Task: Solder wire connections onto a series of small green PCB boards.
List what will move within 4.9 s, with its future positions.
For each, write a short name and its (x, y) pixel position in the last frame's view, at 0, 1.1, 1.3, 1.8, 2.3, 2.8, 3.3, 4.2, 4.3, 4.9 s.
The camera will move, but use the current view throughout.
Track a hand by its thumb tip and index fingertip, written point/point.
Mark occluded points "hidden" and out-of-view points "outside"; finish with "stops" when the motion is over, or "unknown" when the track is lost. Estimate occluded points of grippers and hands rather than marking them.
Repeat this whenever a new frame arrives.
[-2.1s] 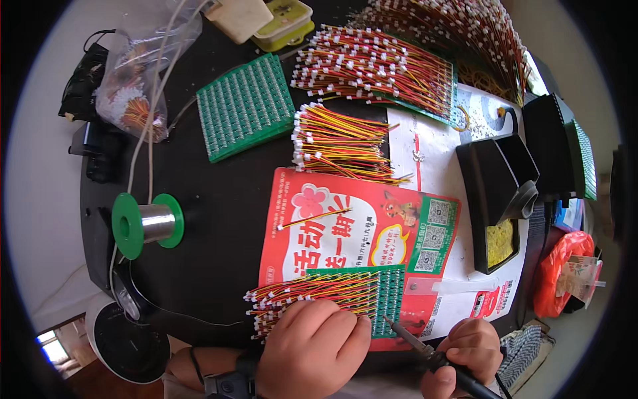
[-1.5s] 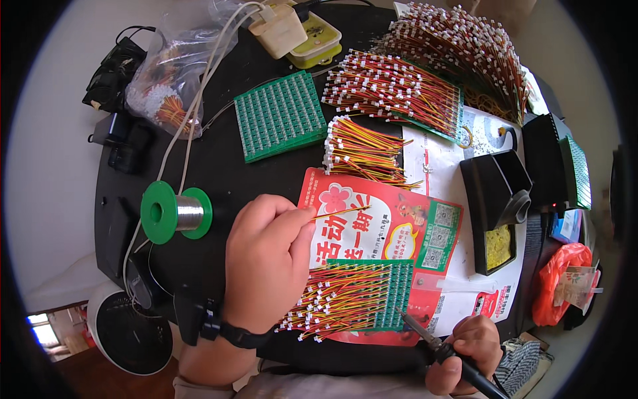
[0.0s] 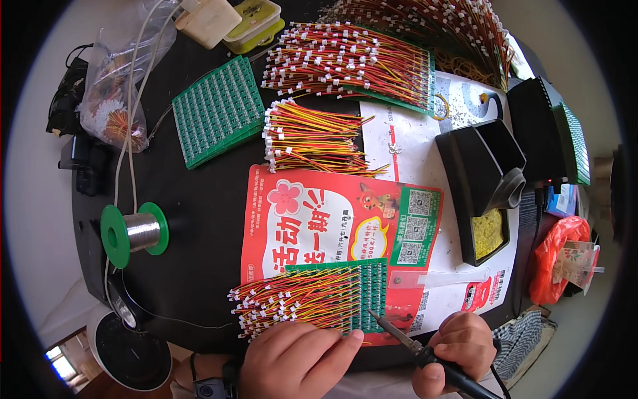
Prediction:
soldering iron: (429, 358) (416, 358) (415, 360) (419, 360) stops
left hand: (341, 345)/(350, 334) (334, 334)/(349, 322) (334, 335)/(348, 323) (339, 331)/(347, 324) (343, 332)/(344, 332) (342, 335)/(343, 329) (337, 337)/(350, 328) (342, 333)/(346, 325) stops
right hand: (424, 364)/(439, 351) (412, 363)/(430, 350) (410, 365)/(428, 352) (418, 370)/(435, 355) (412, 368)/(428, 352) (412, 369)/(429, 355) (415, 367)/(431, 354) stops

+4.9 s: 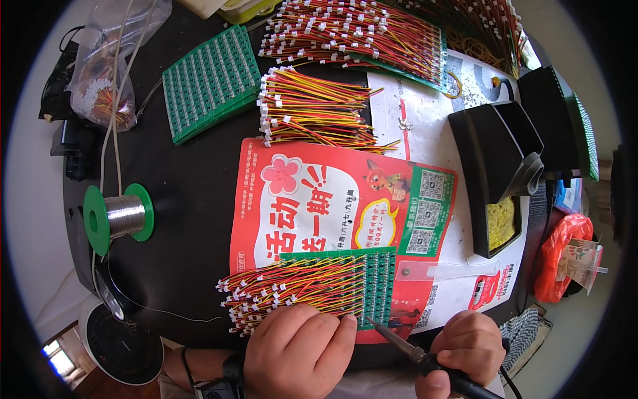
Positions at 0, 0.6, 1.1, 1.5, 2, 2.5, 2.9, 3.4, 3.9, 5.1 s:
soldering iron: (430, 364) (450, 358) (448, 343) (502, 346) (510, 363) (498, 345) (491, 340) (484, 334) (482, 334) (490, 342)
green PCB panel partly fitted with wires: (331, 285) (331, 285) (331, 294) (387, 298) (360, 286) (355, 286) stops
red printed flyer: (337, 230) (337, 230) (337, 230) (342, 239) (325, 261) (330, 267) stops
small bunch of red and yellow wires: hidden hidden hidden hidden hidden hidden hidden (333, 137) (337, 129) (343, 207)
left hand: (344, 329)/(348, 323) (336, 337)/(352, 323) (322, 331)/(337, 280) (358, 331)/(398, 279) (358, 323)/(376, 268) (317, 228)/(328, 175) (296, 150)/(307, 120) (289, 144)/(299, 117) (276, 138)/(291, 102) (299, 226)/(306, 208)
right hand: (427, 372)/(445, 355) (439, 370)/(462, 350) (441, 354)/(464, 337) (492, 374)/(515, 334) (500, 384)/(530, 344) (487, 364)/(516, 327) (479, 358)/(508, 322) (476, 351)/(500, 320) (474, 352)/(499, 319) (477, 362)/(510, 327)

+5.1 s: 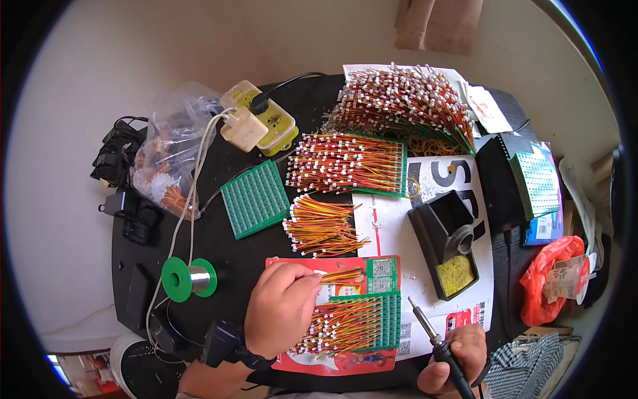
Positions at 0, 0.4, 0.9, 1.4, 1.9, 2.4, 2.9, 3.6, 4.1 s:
left hand: (314, 289)/(318, 278) (308, 278)/(309, 270) (326, 259)/(322, 253) (326, 254)/(321, 249) (313, 253)/(317, 246) (319, 248)/(320, 245) (316, 285)/(321, 281) (364, 259)/(374, 250) (352, 257)/(360, 247)
right hand: (436, 367)/(458, 341) (423, 365)/(451, 345) (435, 370)/(454, 345) (434, 371)/(456, 347) (435, 369)/(457, 345) (433, 369)/(455, 346) (430, 369)/(453, 346) (437, 369)/(459, 345) (431, 369)/(453, 347)

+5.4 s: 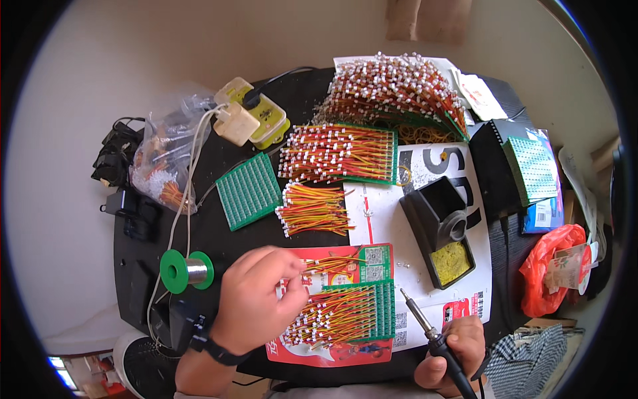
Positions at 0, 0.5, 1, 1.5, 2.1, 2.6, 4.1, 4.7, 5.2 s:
soldering iron: (439, 344) (429, 334) (432, 357) (421, 357) (415, 355) (416, 358) (415, 359) (421, 364) (416, 360)
red and yellow wire with white connector: (311, 273) (349, 340) (362, 344) hidden hidden hidden hidden hidden hidden
left hand: (293, 279)/(294, 275) (341, 344)/(340, 338) (351, 357)/(356, 351) (359, 349)/(366, 338) (360, 346)/(368, 336) stops
right hand: (431, 361)/(453, 334) (415, 368)/(444, 326) (434, 369)/(448, 348) (422, 361)/(433, 349) (415, 359)/(427, 348) (411, 359)/(429, 354) (408, 360)/(426, 356) (402, 373)/(424, 361) (411, 359)/(427, 355)

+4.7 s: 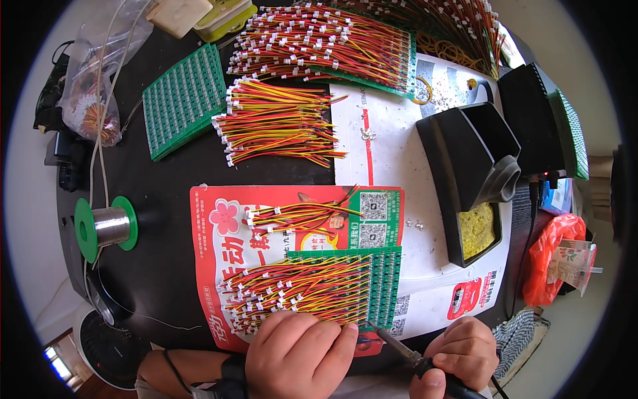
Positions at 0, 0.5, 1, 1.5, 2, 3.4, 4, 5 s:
soldering iron: (424, 366) (422, 366) (432, 368) (437, 370) (439, 375) (433, 368) (428, 369) (421, 369)
red and yellow wire with white connector: hidden hidden hidden hidden (313, 228) (328, 356) (361, 332) hidden
left hand: (349, 337)/(350, 330) (349, 337)/(350, 330) (342, 334)/(351, 328) (273, 254)/(273, 251) (294, 247)/(300, 237) (317, 353)/(334, 356) (341, 343)/(354, 334) (343, 340)/(357, 331)
right hand: (398, 375)/(427, 362) (416, 367)/(436, 359) (440, 375)/(451, 362) (445, 369)/(453, 359) (438, 378)/(454, 364) (429, 370)/(445, 357) (429, 370)/(444, 361) (421, 370)/(438, 362)

